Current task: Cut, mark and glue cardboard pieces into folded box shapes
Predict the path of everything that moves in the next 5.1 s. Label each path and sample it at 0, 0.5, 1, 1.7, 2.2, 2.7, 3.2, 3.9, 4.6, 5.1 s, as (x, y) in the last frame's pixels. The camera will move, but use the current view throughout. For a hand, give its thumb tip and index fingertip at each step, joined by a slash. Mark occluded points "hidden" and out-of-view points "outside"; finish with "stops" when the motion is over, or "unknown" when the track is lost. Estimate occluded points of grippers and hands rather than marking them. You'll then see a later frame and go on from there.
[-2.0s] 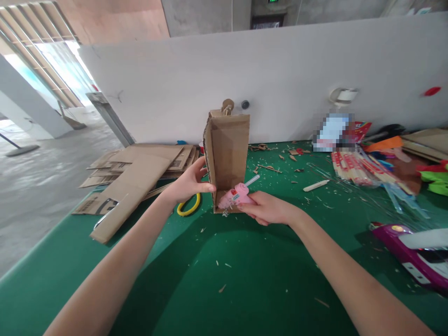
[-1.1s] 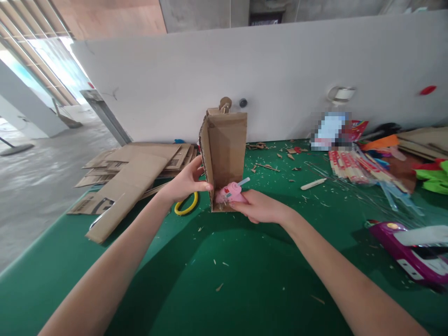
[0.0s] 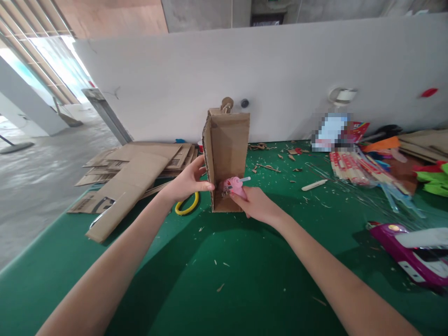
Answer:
pink hot glue gun: (234, 187) (232, 187) (233, 188) (275, 173) stops
left hand: (214, 187)/(218, 156) (213, 187)/(218, 155) (213, 187)/(218, 155) (213, 186)/(217, 158) (214, 183)/(216, 159) (214, 200)/(223, 190) (212, 202)/(218, 195) (214, 201)/(222, 194) stops
right hand: (231, 194)/(242, 205) (228, 195)/(239, 206) (231, 196)/(242, 206) (271, 177)/(272, 187) (250, 196)/(263, 199) (236, 183)/(234, 183) stops

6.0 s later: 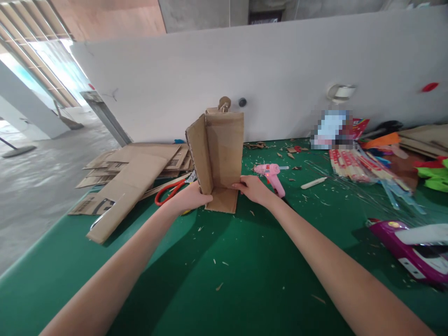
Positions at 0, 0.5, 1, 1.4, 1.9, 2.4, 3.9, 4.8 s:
pink hot glue gun: (271, 173) (271, 173) (271, 173) (271, 173) (267, 174) (274, 168) (231, 155) (231, 166)
left hand: (210, 199)/(214, 195) (209, 199)/(215, 195) (215, 196)/(218, 182) (212, 180)/(213, 158) (215, 180)/(212, 156) (221, 176)/(212, 157) (210, 175)/(210, 151) (208, 176)/(209, 153)
right hand: (234, 184)/(236, 191) (235, 187)/(232, 187) (235, 187)/(232, 186) (247, 200)/(260, 205) (266, 184)/(274, 183) (267, 177)/(266, 181) (223, 159)/(228, 162) (226, 172)/(233, 176)

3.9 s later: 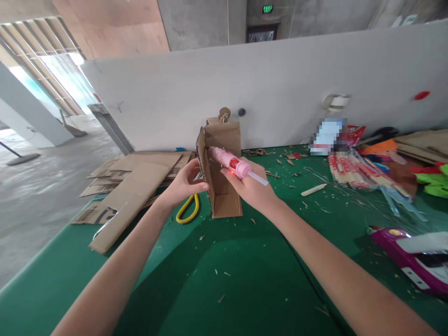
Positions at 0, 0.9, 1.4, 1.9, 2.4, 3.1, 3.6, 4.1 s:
pink hot glue gun: (232, 164) (233, 175) (231, 167) (234, 190) (233, 191) (260, 210) (280, 179) (275, 185)
left hand: (212, 185)/(212, 161) (210, 185)/(211, 163) (209, 186)/(209, 159) (210, 185)/(210, 159) (209, 185)/(210, 159) (179, 155)/(184, 142) (190, 169)/(195, 160) (236, 181)/(232, 181)
right hand: (225, 170)/(229, 172) (227, 181)/(234, 185) (225, 176)/(233, 179) (230, 195)/(236, 196) (229, 195)/(236, 196) (263, 204)/(256, 201) (276, 182)/(265, 198) (274, 186)/(261, 203)

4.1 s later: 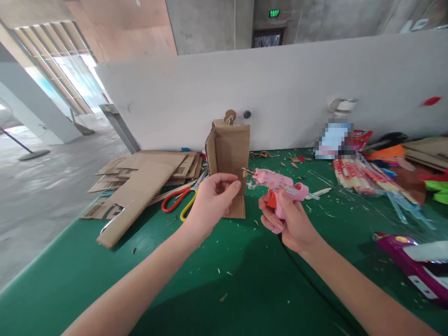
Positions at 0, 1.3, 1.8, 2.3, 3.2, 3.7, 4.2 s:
pink hot glue gun: (280, 186) (276, 183) (253, 191) (240, 193) (236, 196) stops
right hand: (279, 187)/(265, 204) (269, 184)/(263, 197) (247, 196)/(236, 187) (235, 197)/(241, 197) stops

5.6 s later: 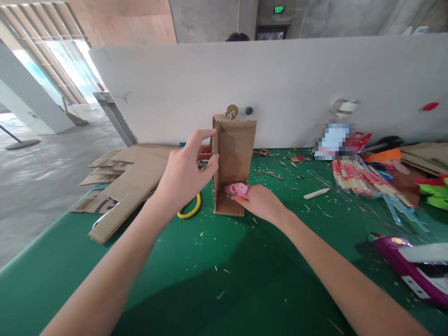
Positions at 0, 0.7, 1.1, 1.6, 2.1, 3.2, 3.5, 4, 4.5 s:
pink hot glue gun: (237, 190) (241, 189) (245, 188) (248, 190) hidden (265, 174) (255, 139) (251, 137) (250, 154)
left hand: (215, 157)/(216, 133) (216, 158)/(216, 133) (215, 158)/(217, 133) (216, 158)/(217, 133) (215, 157)/(217, 133) (212, 153)/(214, 129) (211, 148)/(211, 126) (218, 148)/(220, 126) (217, 148)/(218, 126)
right hand: (233, 196)/(240, 197) (238, 196)/(248, 199) (240, 194)/(246, 197) (244, 196)/(254, 200) unknown

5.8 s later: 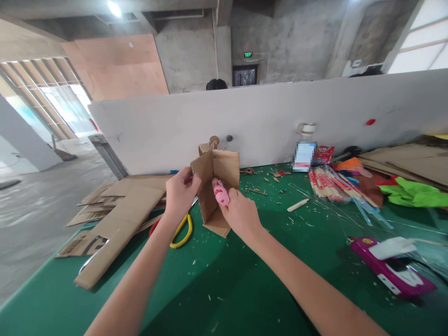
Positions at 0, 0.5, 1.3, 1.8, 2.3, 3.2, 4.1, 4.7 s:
pink hot glue gun: (221, 192) (223, 208) (227, 208) (227, 201) (229, 180) (228, 195) (226, 213) (283, 177)
left hand: (197, 175)/(201, 173) (196, 175)/(200, 174) (197, 177)/(200, 177) (197, 177)/(198, 181) (197, 177)/(198, 182) (197, 177)/(200, 179) stops
right hand: (223, 199)/(227, 200) (225, 210)/(231, 212) (225, 210)/(233, 212) (223, 205)/(232, 206) (222, 186)/(231, 189) (224, 200)/(234, 202) (224, 216)/(232, 218) (273, 181)/(266, 185)

